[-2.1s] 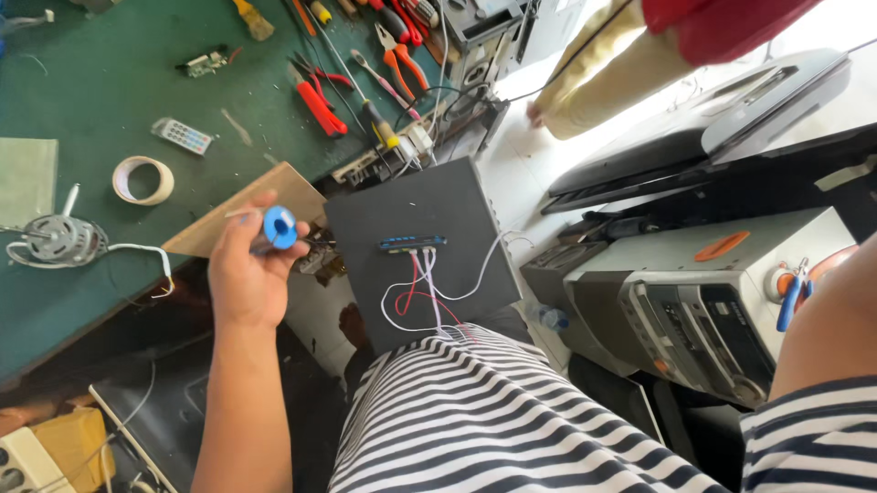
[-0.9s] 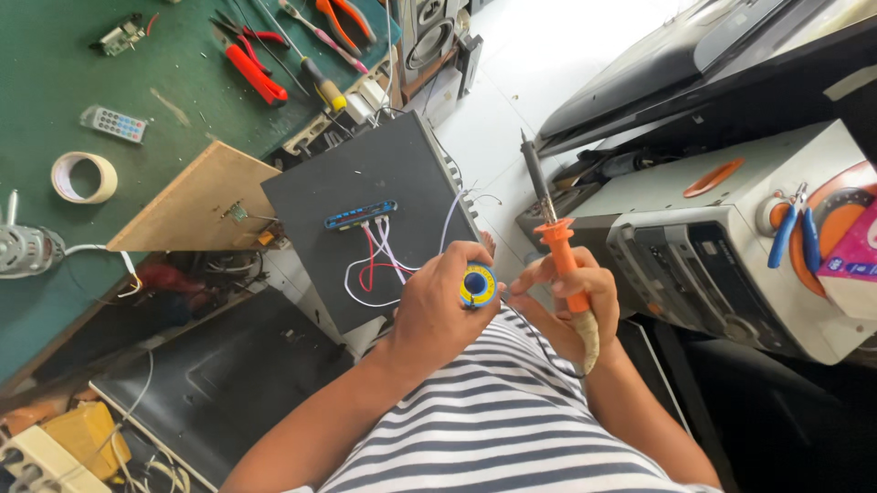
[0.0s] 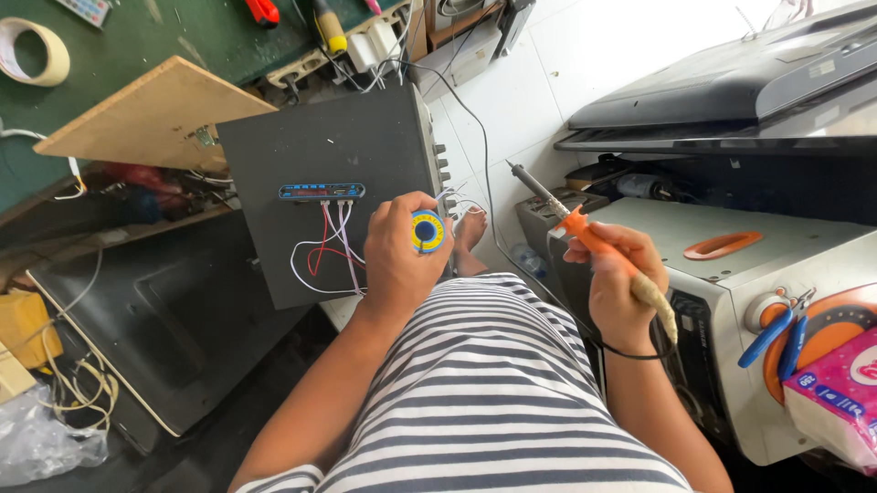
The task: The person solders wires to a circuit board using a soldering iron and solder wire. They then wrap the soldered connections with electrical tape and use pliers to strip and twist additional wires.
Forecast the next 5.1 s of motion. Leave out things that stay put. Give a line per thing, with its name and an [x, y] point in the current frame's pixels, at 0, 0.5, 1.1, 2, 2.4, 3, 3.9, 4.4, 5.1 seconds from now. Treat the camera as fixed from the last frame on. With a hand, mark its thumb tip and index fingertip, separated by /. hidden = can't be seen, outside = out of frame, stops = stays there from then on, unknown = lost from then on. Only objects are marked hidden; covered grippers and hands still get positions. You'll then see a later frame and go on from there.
blue solder wire spool with yellow label: [425, 231] [431, 231] [447, 232] [379, 151] [372, 159] [380, 172] stops
orange-handled soldering iron: [580, 226] [561, 236] [549, 234] [588, 212] [610, 225] [621, 243] [598, 252] [628, 219] [623, 217]
left hand: [447, 221]/[430, 202] [458, 221]/[437, 200] [458, 218]/[450, 200] [414, 143]/[377, 128] [401, 169]/[366, 138] [478, 168]/[516, 114] [546, 145]/[507, 147] [558, 196]/[595, 159] [384, 185]/[380, 148]
right hand: [606, 252]/[599, 229] [574, 238]/[576, 235] [554, 233]/[558, 230] [613, 214]/[603, 210] [623, 233]/[625, 224] [626, 258]/[633, 245] [590, 273]/[593, 272] [653, 232]/[642, 232] [648, 230]/[645, 219]

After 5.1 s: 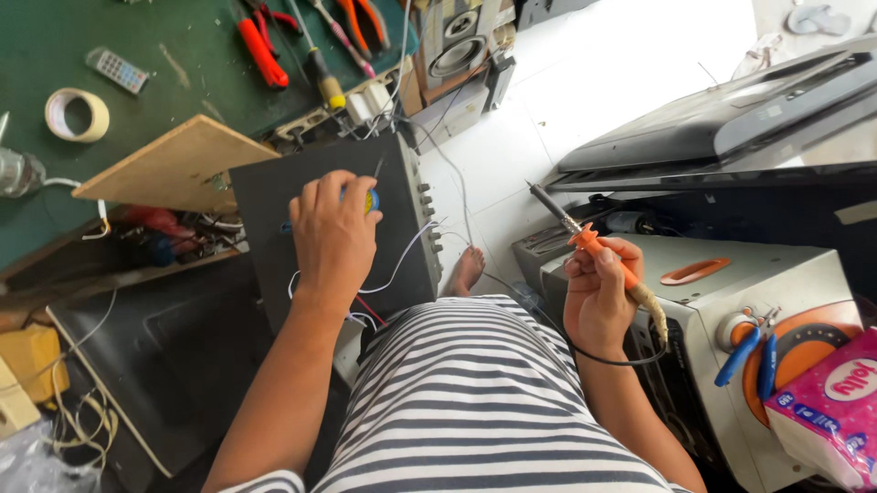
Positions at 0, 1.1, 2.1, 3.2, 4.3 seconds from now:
blue solder wire spool with yellow label: [366, 201] [414, 264] [428, 250] stops
orange-handled soldering iron: [589, 241] [534, 236] [516, 259] stops
left hand: [372, 216]/[368, 183] [437, 256]/[434, 241] [436, 249]/[428, 230] stops
right hand: [611, 251]/[609, 242] [533, 260]/[529, 245] [525, 259]/[528, 255] stops

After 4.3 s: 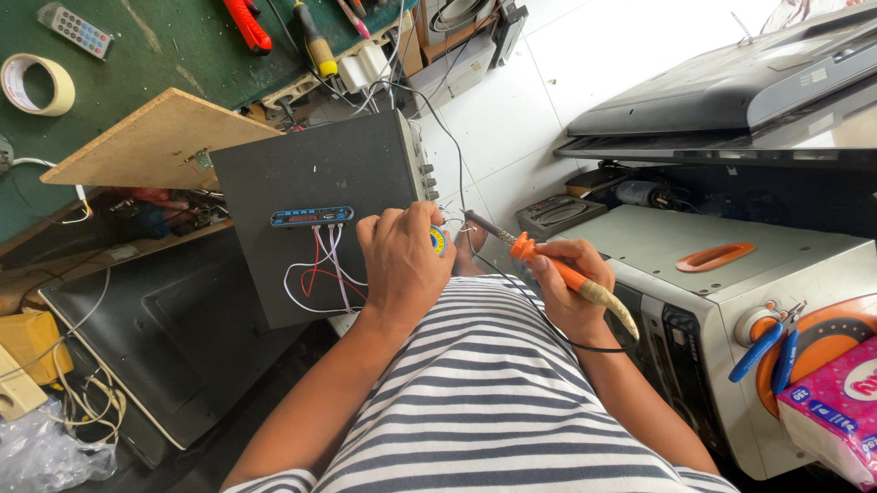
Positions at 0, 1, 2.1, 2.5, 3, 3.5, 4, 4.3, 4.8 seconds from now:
blue solder wire spool with yellow label: [436, 242] [434, 227] [444, 221] [445, 219] [447, 218] [402, 241] [441, 297] [418, 289] [408, 251]
orange-handled soldering iron: [528, 251] [522, 243] [517, 241] [516, 241] [519, 244] [576, 222] [522, 251] [518, 257] [513, 276]
left hand: [442, 236]/[437, 221] [435, 225]/[431, 207] [444, 227]/[440, 205] [444, 224]/[442, 202] [446, 222]/[443, 200] [429, 238]/[403, 219] [475, 312]/[452, 278] [444, 306]/[432, 265] [428, 244]/[411, 216]
right hand: [538, 252]/[542, 246] [532, 246]/[537, 239] [524, 248]/[530, 240] [522, 246]/[528, 239] [526, 247]/[531, 240] [589, 230]/[586, 229] [497, 302]/[519, 280] [492, 291]/[504, 279] [518, 293]/[525, 281]

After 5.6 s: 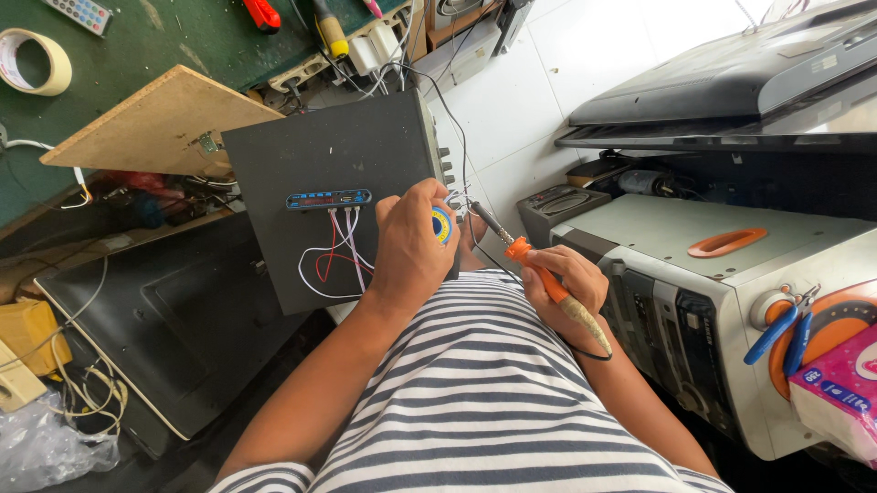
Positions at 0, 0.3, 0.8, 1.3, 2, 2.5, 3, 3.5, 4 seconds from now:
blue solder wire spool with yellow label: [440, 225] [443, 222] [443, 220] [444, 220] [447, 219] [451, 219] [455, 217] [444, 223] [379, 246]
orange-handled soldering iron: [523, 253] [520, 252] [519, 251] [519, 251] [518, 252] [519, 251] [519, 251] [568, 255] [614, 184]
left hand: [453, 218]/[444, 189] [455, 216]/[446, 186] [454, 215]/[447, 185] [454, 215]/[447, 187] [456, 213]/[451, 185] [459, 211]/[456, 186] [461, 212]/[460, 185] [453, 215]/[449, 187] [412, 228]/[382, 210]
right hand: [526, 263]/[526, 256] [523, 262]/[525, 254] [523, 262]/[525, 253] [526, 262]/[526, 255] [523, 262]/[524, 255] [522, 261]/[524, 254] [523, 261]/[524, 254] [574, 264]/[577, 257] [619, 189]/[621, 186]

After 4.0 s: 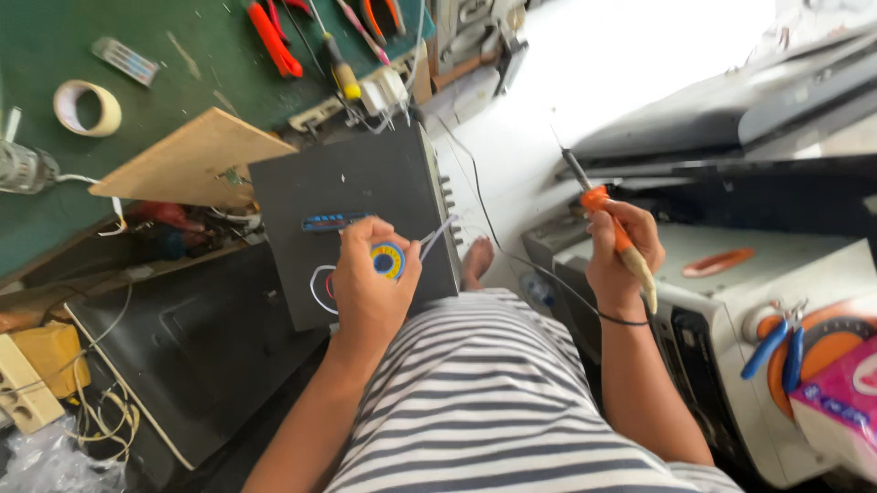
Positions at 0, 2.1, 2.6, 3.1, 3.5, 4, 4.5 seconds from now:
blue solder wire spool with yellow label: [386, 260] hidden hidden [291, 305] [160, 284] [135, 87] [147, 104]
orange-handled soldering iron: [598, 203] outside outside outside outside stops
right hand: [604, 208]/[607, 207] outside outside outside outside [506, 278]/[508, 276] [499, 352]/[503, 339]

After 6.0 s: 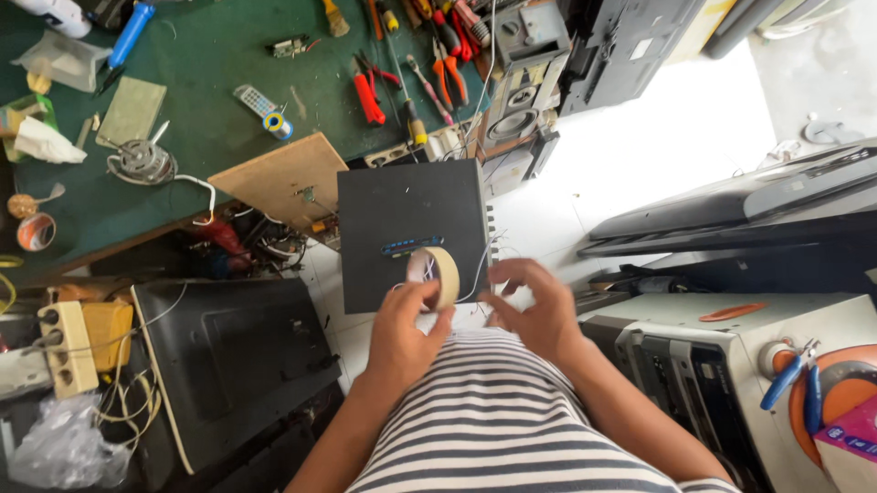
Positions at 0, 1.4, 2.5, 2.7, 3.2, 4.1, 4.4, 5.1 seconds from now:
roll of beige masking tape: [433, 278] [409, 263] [410, 190] stops
left hand: [451, 309]/[441, 288] [431, 295]/[431, 280] [418, 253]/[432, 223] [422, 253]/[429, 225] [430, 246]/[426, 220] [424, 247]/[422, 223] [417, 243]/[418, 222] [506, 235]/[502, 220]
right hand: [480, 291]/[490, 279] [434, 290]/[429, 278] [495, 251]/[504, 253] [516, 263]/[520, 265] [529, 267]/[530, 268] [525, 250]/[533, 234] [514, 267]/[517, 262] [508, 248]/[510, 245]

